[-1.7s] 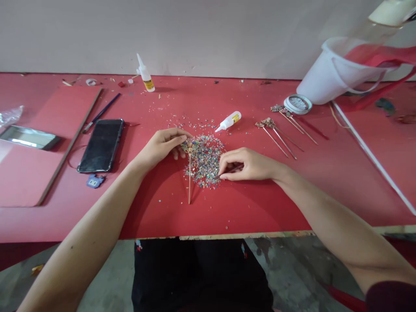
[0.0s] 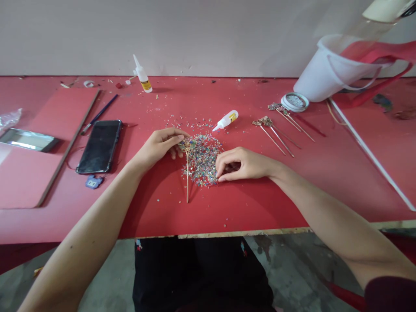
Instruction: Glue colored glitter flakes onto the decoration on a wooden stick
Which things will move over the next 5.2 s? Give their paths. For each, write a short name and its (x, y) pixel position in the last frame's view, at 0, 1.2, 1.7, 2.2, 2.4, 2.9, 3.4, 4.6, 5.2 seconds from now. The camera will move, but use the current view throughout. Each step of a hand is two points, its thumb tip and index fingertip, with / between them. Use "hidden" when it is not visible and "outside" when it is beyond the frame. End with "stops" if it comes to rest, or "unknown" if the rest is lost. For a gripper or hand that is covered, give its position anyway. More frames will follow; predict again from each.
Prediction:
right hand: (221, 182)/(221, 181) (229, 162)/(230, 162) (227, 163)/(224, 161) (220, 146)/(221, 144) (219, 147)/(219, 145) (220, 161)/(218, 159) (223, 165)/(222, 164) (233, 171)/(233, 171) (224, 161)/(223, 159)

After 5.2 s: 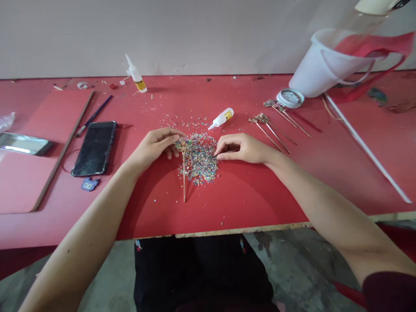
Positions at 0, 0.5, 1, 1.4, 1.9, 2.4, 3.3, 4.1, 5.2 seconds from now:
right hand: (219, 159)/(219, 157) (217, 160)/(217, 159) (219, 164)/(219, 163) (218, 162)/(218, 162) (225, 168)/(225, 168) (225, 164)/(222, 163) (223, 163)/(221, 161) (222, 163)/(221, 161) (215, 165)/(216, 164)

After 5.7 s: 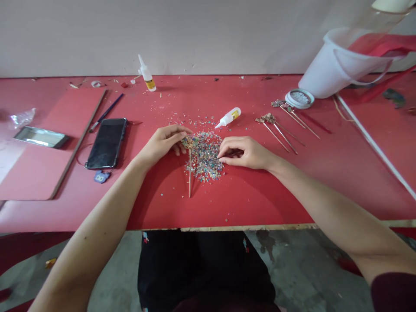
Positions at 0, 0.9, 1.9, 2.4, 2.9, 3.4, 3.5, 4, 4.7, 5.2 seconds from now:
right hand: (221, 161)/(221, 161) (226, 166)/(225, 166) (217, 155)/(214, 152) (217, 158)/(216, 157) (216, 158)/(215, 157) (216, 158)/(215, 157) (216, 158)/(215, 157) (218, 158)/(217, 158) (223, 165)/(221, 164) (224, 155)/(221, 154)

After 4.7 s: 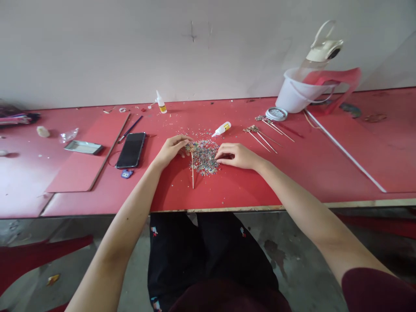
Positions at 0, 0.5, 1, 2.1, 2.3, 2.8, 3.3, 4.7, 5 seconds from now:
right hand: (219, 161)/(217, 161) (219, 154)/(217, 154) (220, 154)/(218, 155) (220, 153)/(219, 153) (220, 156)/(218, 156) (225, 151)/(224, 152) (226, 152)/(225, 153) (220, 147)/(213, 147) (218, 149)/(215, 151)

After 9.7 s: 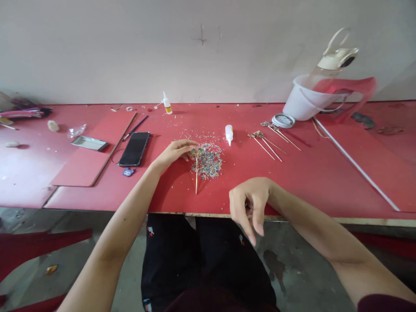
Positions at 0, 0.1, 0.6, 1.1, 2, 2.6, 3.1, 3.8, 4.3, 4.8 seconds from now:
right hand: (266, 239)/(253, 244) (243, 218)/(240, 223) (219, 171)/(213, 174) (230, 160)/(238, 167) (239, 163)/(248, 181) (251, 213)/(245, 214) (232, 196)/(227, 204) (227, 188)/(224, 193) (227, 189)/(222, 194) (221, 177)/(219, 179)

